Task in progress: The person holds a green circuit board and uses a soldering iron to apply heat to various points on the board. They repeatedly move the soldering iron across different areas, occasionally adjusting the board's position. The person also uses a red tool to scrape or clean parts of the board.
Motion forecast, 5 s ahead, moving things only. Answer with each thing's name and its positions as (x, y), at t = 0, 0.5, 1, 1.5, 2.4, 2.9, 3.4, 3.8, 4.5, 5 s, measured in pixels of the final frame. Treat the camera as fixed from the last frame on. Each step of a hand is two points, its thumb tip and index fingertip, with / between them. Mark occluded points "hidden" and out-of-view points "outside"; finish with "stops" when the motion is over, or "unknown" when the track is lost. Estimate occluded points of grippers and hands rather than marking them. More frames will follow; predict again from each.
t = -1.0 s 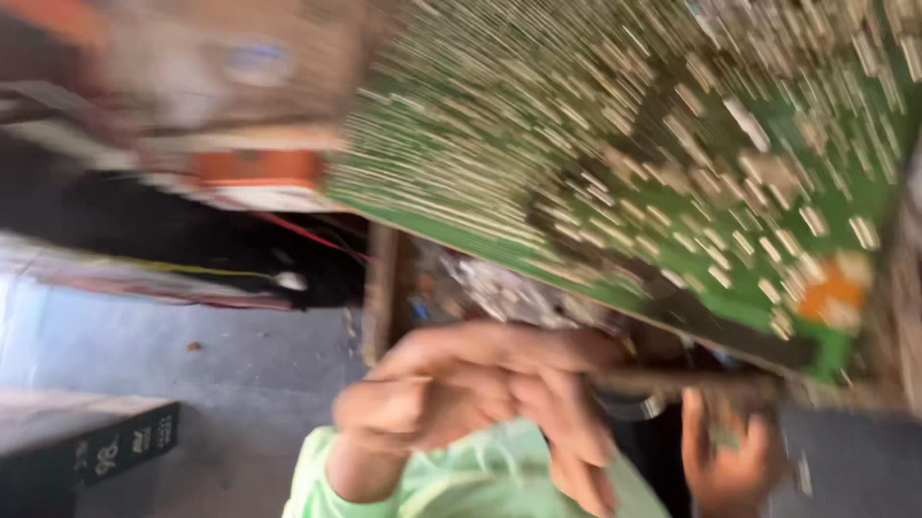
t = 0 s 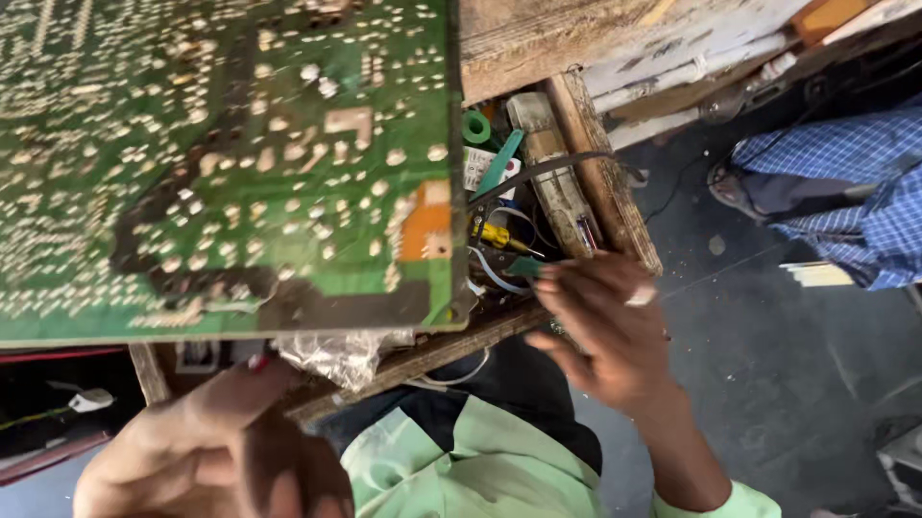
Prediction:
green circuit board: (230, 144) (254, 238) (234, 218) (241, 178) (269, 196) (278, 146) (301, 136) (310, 141) (322, 133) (330, 137)
red toothbrush: hidden hidden hidden hidden (672, 256) (638, 104) (490, 300) (490, 345) (428, 299) (462, 221)
wooden drawer: (418, 281) (455, 292) (415, 292) (415, 292) (415, 292) (359, 251) (294, 300) stops
left hand: (97, 494)/(282, 351) outside/(288, 382) outside/(287, 368) outside/(287, 326) (184, 470)/(359, 331) (283, 391)/(378, 308) (435, 364)/(406, 293) (419, 332)/(428, 278) (353, 311)/(360, 302) (363, 307)/(361, 299)
right hand: (549, 326)/(556, 297) (532, 380)/(536, 356) (545, 286)/(565, 256) (282, 349)/(234, 300) (621, 284)/(644, 270) (596, 169)/(611, 137) (526, 338)/(501, 319) (524, 365)/(497, 358) (517, 261)/(500, 262) (503, 266)/(479, 275)

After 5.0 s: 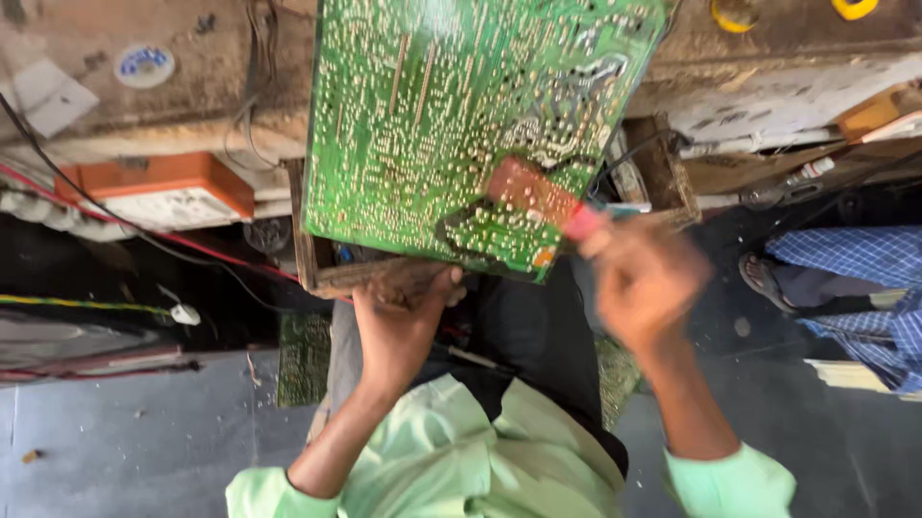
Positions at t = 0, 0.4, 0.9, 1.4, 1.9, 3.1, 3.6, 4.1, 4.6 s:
green circuit board: (468, 115) (464, 106) (467, 98) (463, 100) (465, 81) (463, 106) (471, 98) (460, 85) (466, 92)
red toothbrush: (562, 211) (546, 265) (596, 289) (666, 108) (647, 76) (598, 117) (663, 44) (684, 63) (634, 176)
right hand: (588, 260)/(567, 262) (618, 238)/(612, 239) (645, 299)/(645, 292) (670, 156)/(679, 157) (693, 118)/(698, 123) (689, 104)/(689, 114) (691, 77)/(699, 106) (704, 110)/(716, 118) (674, 196)/(684, 196)

